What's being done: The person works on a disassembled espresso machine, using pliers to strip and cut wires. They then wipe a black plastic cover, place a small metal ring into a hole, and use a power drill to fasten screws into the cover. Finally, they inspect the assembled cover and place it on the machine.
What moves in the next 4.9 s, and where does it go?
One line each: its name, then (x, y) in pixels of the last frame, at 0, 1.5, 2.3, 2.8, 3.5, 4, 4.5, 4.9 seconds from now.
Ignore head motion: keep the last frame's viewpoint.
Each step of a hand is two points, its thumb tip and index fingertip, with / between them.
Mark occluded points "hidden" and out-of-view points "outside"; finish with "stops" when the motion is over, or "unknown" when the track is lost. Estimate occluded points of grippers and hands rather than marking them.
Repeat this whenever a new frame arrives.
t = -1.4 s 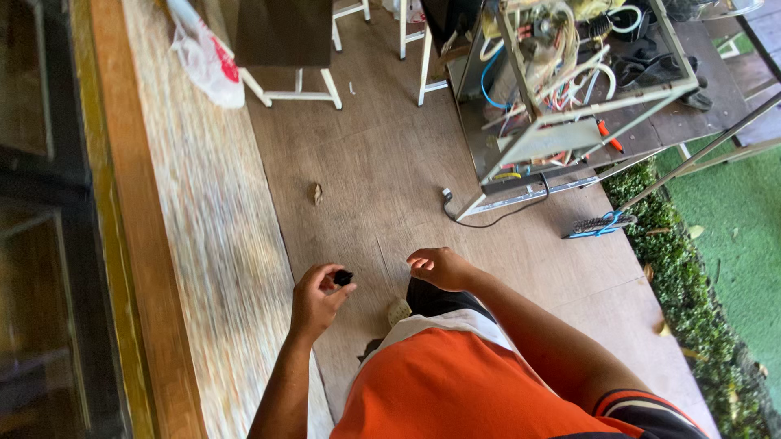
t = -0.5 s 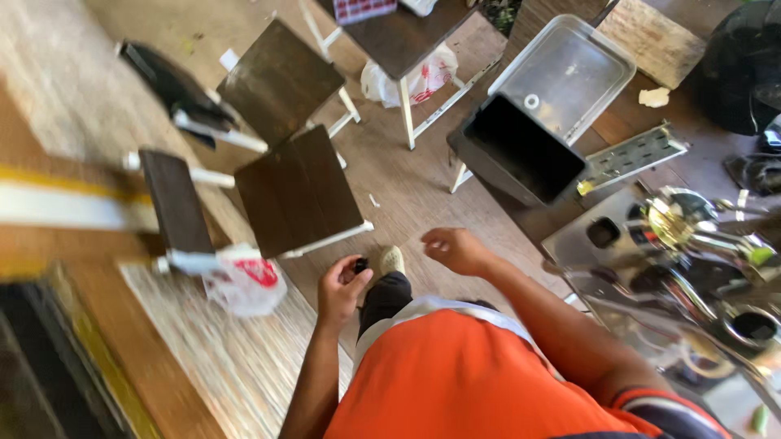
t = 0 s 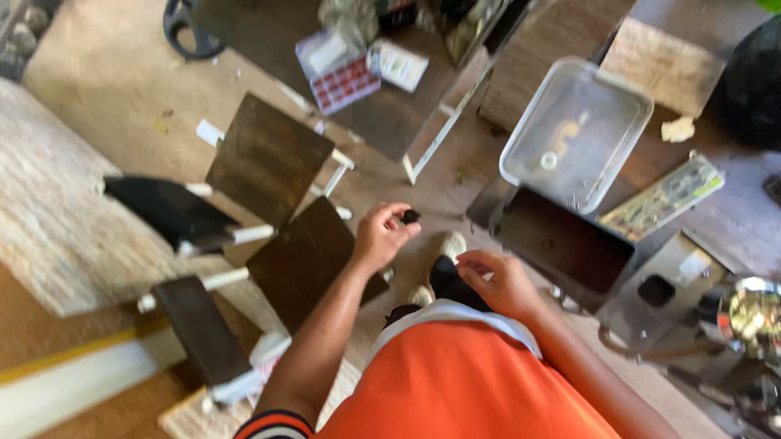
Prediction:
small black plastic knob: (410, 217) (519, 242) outside outside outside outside outside outside
left hand: (417, 227)/(409, 208) (465, 222)/(473, 201) outside outside outside outside outside outside
right hand: (462, 272)/(460, 259) (447, 311)/(454, 301) outside outside outside outside outside outside

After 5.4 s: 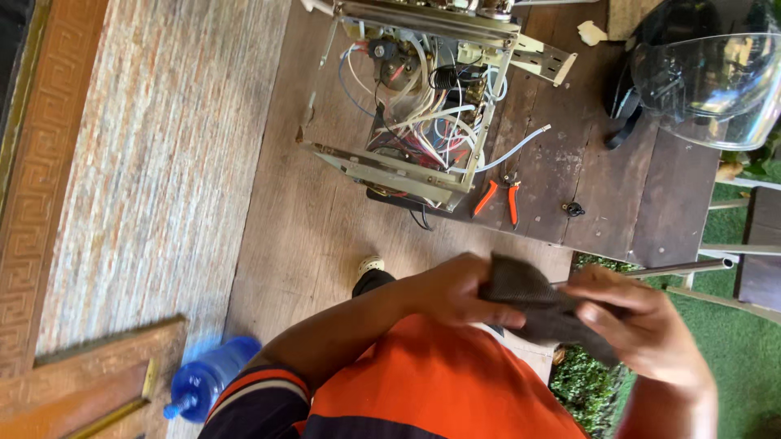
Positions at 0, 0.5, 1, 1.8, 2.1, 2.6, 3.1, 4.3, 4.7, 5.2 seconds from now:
dark gray cloth: (543, 307) (473, 226) (512, 147) (451, 120) (538, 132) (464, 132) (472, 121) (542, 119) (546, 109) (468, 149)
left hand: (520, 328)/(526, 305) (402, 177)/(384, 173) (422, 89)/outside (426, 74)/outside (429, 73)/outside (427, 66)/outside (430, 73)/outside (428, 61)/outside (419, 58)/outside (384, 89)/(407, 18)
right hand: (590, 318)/(561, 295) (428, 221)/(416, 212) (480, 77)/(480, 77) (436, 77)/(454, 48) (555, 104)/(521, 41) (414, 70)/(417, 37) (524, 79)/(508, 33) (587, 85)/(571, 78) (560, 87)/(552, 80) (446, 125)/(448, 115)

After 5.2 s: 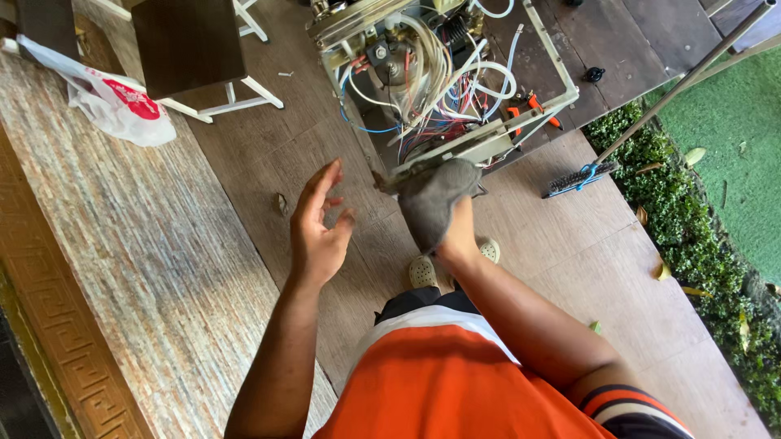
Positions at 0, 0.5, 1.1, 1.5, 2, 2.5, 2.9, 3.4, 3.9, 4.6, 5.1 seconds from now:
dark gray cloth: (433, 199) (420, 231) (465, 276) (496, 239) (450, 293) stops
orange-handled wire stripper pliers: (531, 111) (531, 111) (531, 111) (556, 161) (640, 341) outside outside outside outside outside outside
left hand: (354, 212)/(338, 165) (417, 262)/(404, 230) (475, 281)/(468, 273) (491, 245)/(480, 231) (517, 324)/(532, 268) (367, 420)/(411, 374) outside/(331, 421) outside outside (288, 389)/(285, 372) (290, 386)/(285, 373)
right hand: (408, 198)/(404, 191) (414, 245)/(404, 232) (488, 180)/(534, 141) (529, 196)/(524, 187) (537, 338)/(513, 292) (388, 401)/(390, 385) (314, 437)/(311, 421) outside outside (305, 428)/(336, 411) (299, 424)/(328, 409)

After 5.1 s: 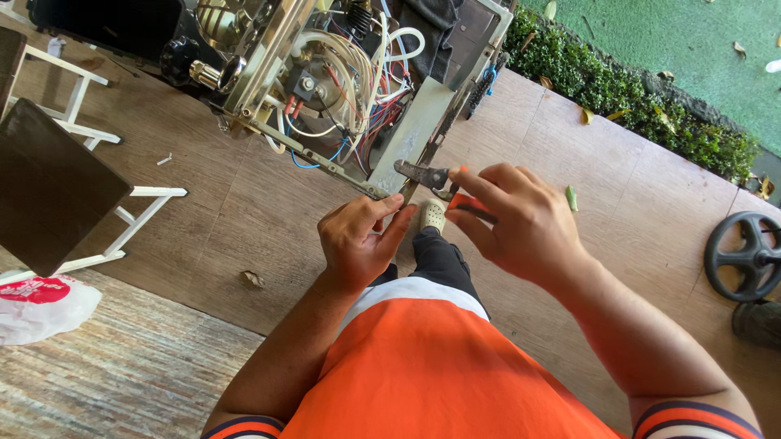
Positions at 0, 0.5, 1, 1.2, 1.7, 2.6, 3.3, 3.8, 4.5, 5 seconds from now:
orange-handled wire stripper pliers: (449, 188) (454, 187) (455, 186) (468, 166) (463, 169) (456, 174) (471, 147) (479, 137) (482, 134) (468, 156)
right hand: (449, 210)/(455, 173) (454, 209)/(460, 171) (455, 214)/(465, 175) (465, 196)/(477, 161) (464, 196)/(472, 163) (456, 202)/(465, 168) (461, 175)/(472, 149) (469, 164)/(481, 132) (474, 166)/(485, 133) (470, 176)/(478, 143)

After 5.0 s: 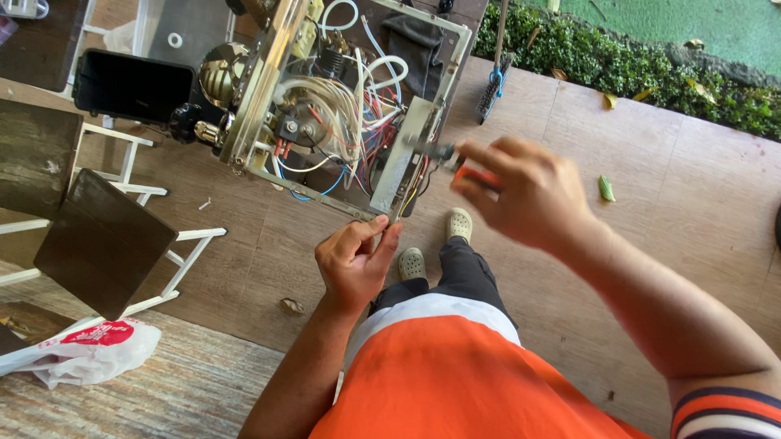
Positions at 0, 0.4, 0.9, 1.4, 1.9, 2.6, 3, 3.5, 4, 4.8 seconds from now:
orange-handled wire stripper pliers: (455, 162) (465, 147) (437, 175) (457, 157) (459, 164) (447, 174) (453, 155) (448, 173) (443, 196) (440, 225)
right hand: (460, 182)/(463, 149) (459, 177)/(469, 140) (434, 204)/(450, 161) (452, 179)/(469, 136) (458, 192)/(468, 157) (448, 197)/(450, 154) (453, 182)/(461, 146) (446, 198)/(455, 164) (444, 223)/(451, 185) (438, 253)/(448, 205)

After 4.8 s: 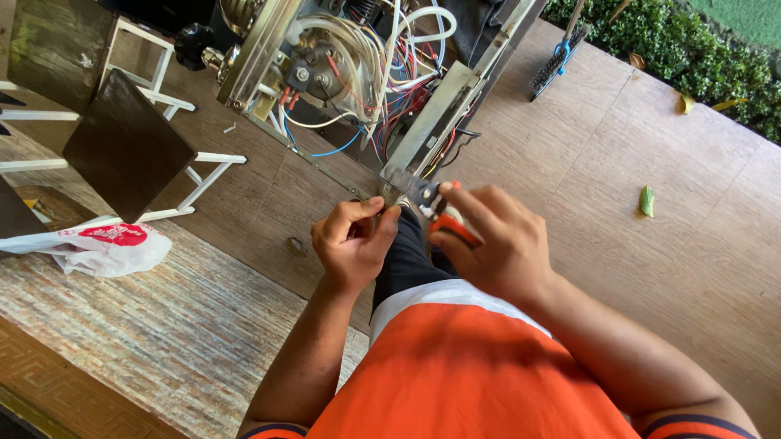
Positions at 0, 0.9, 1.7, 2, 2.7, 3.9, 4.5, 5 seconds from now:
orange-handled wire stripper pliers: (437, 207) (469, 223) (403, 266) (353, 264) (339, 278) (334, 265) (350, 258) (405, 321)
left hand: (395, 210)/(378, 206) (421, 220)/(392, 170) (357, 238)/(358, 204) (340, 235)/(349, 206) (327, 239)/(339, 214) (327, 237)/(342, 208) (324, 236)/(341, 207) (330, 238)/(346, 216)
right hand: (433, 237)/(447, 188) (464, 255)/(479, 212) (388, 295)/(424, 262) (334, 281)/(379, 262) (313, 289)/(359, 284) (316, 271)/(355, 272) (326, 253)/(367, 266) (397, 317)/(422, 308)

